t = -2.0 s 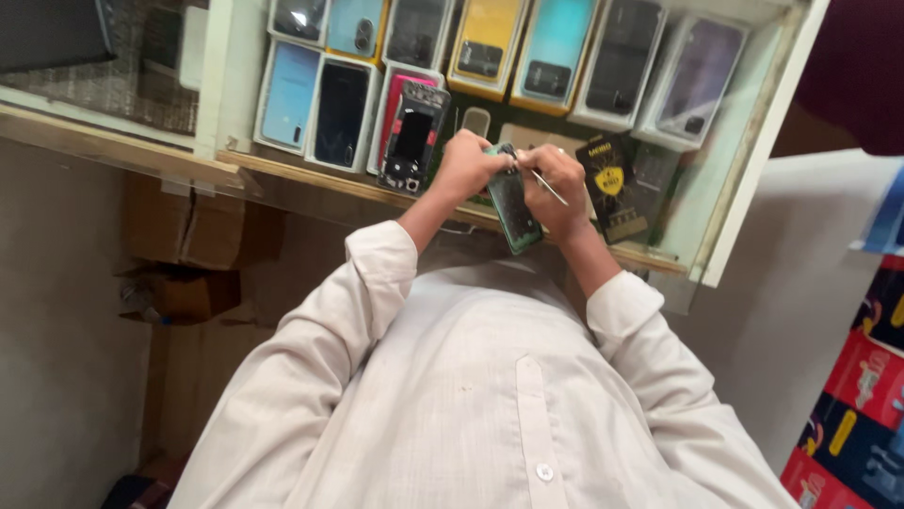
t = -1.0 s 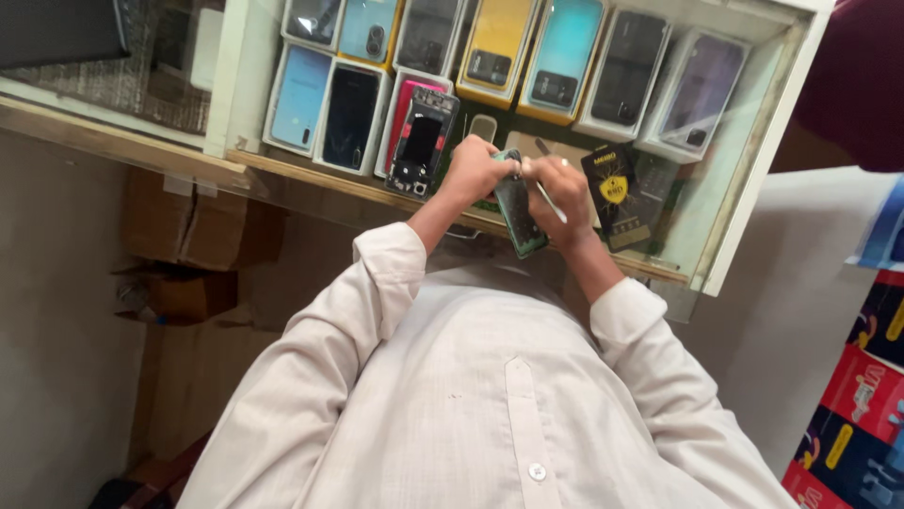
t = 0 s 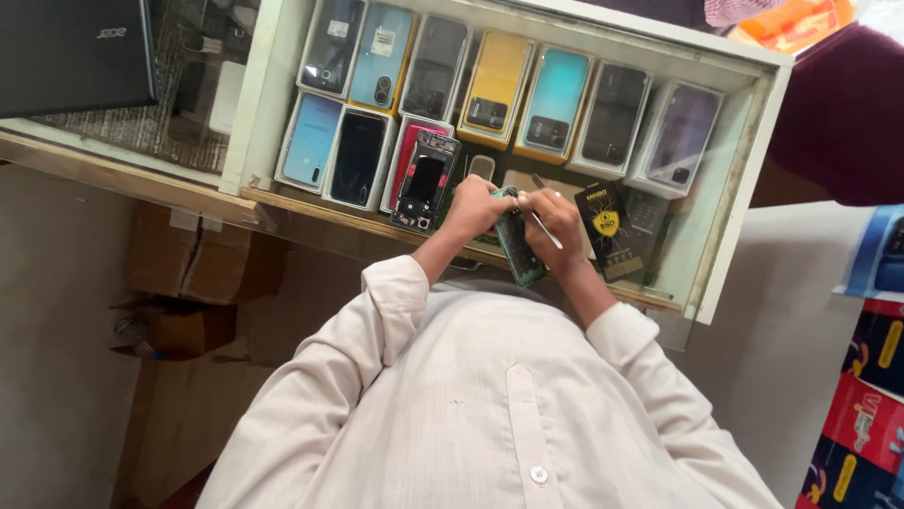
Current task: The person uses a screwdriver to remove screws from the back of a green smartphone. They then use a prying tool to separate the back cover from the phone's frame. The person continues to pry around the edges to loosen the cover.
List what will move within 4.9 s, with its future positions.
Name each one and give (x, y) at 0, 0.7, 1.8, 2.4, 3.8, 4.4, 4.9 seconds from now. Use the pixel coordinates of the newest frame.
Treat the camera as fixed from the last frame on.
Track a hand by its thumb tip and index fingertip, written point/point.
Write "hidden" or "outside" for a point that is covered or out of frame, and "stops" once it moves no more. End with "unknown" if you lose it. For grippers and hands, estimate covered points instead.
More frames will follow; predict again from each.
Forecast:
green phone back cover: (518, 238) (522, 235) (522, 226) (525, 226) stops
thin metal pry tool: (542, 226) (562, 213) (590, 184) (589, 182) (589, 179) (592, 175) (597, 177)
left hand: (519, 199)/(501, 206) (521, 194)/(516, 194) (538, 179)/(562, 177) (542, 177)/(566, 175) (544, 177)/(570, 174) (548, 177)/(575, 169) (545, 176)/(574, 167)
right hand: (525, 204)/(520, 198) (534, 199)/(538, 191) (591, 192)/(594, 169) (592, 185)/(591, 170) (588, 179)/(593, 177) (593, 172)/(601, 179) (593, 179)/(599, 175)

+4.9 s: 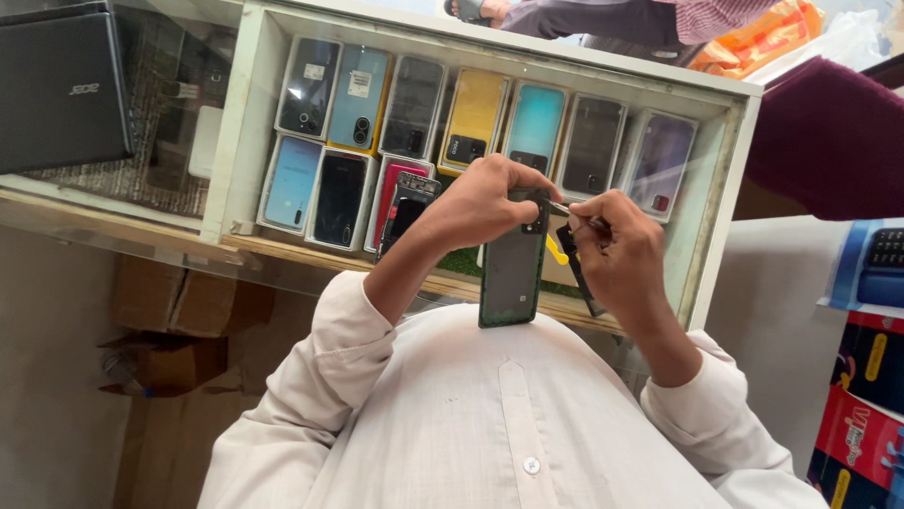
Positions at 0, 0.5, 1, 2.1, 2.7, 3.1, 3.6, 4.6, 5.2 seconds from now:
green phone back cover: (513, 259) (515, 259) (511, 257) (490, 260) (494, 267) stops
thin metal pry tool: (576, 213) (577, 215) (570, 207) (560, 213) (558, 221) (562, 212) (563, 207) (557, 223) (557, 219)
left hand: (526, 214)/(554, 202) (546, 199)/(552, 199) (538, 203)/(548, 199) (516, 203)/(527, 202) (525, 203)/(532, 201) (527, 198)/(530, 205) stops
right hand: (573, 215)/(578, 212) (568, 219)/(576, 211) (574, 215)/(588, 211) (568, 221)/(561, 202) (566, 226)/(553, 231) (571, 224)/(576, 211) (580, 209)/(577, 197) (562, 226)/(549, 242) (558, 221)/(543, 245)

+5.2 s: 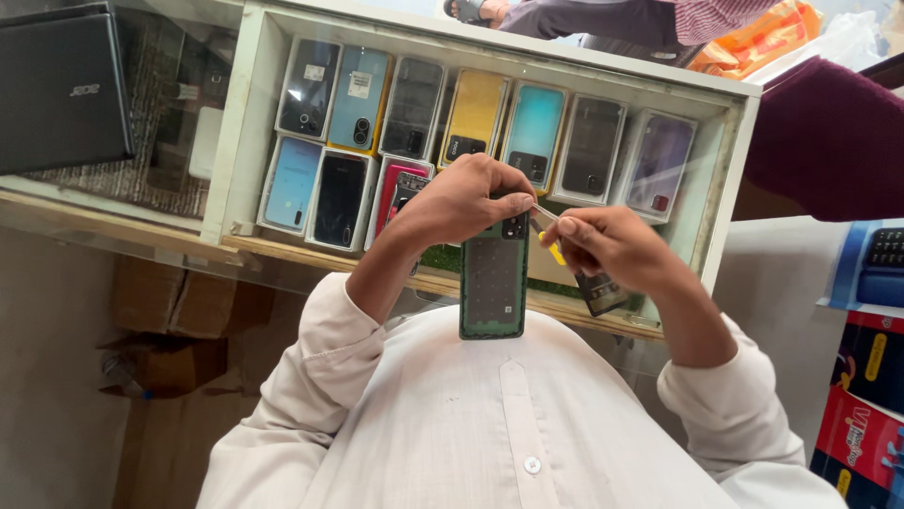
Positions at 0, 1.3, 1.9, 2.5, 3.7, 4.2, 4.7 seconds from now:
thin metal pry tool: (557, 219) (561, 217) (565, 215) (566, 204) stops
left hand: (532, 200)/(531, 203) (535, 203)/(536, 204) (536, 205)/(536, 213) (537, 202)/(534, 212) (527, 206)/(546, 217) (535, 200)/(544, 213) (544, 204)/(538, 211)
right hand: (558, 222)/(542, 245) (566, 225)/(560, 232) (575, 218)/(567, 223) (571, 206)/(583, 199) (579, 203)/(578, 197) (569, 201)/(579, 196) (561, 213)/(571, 202)

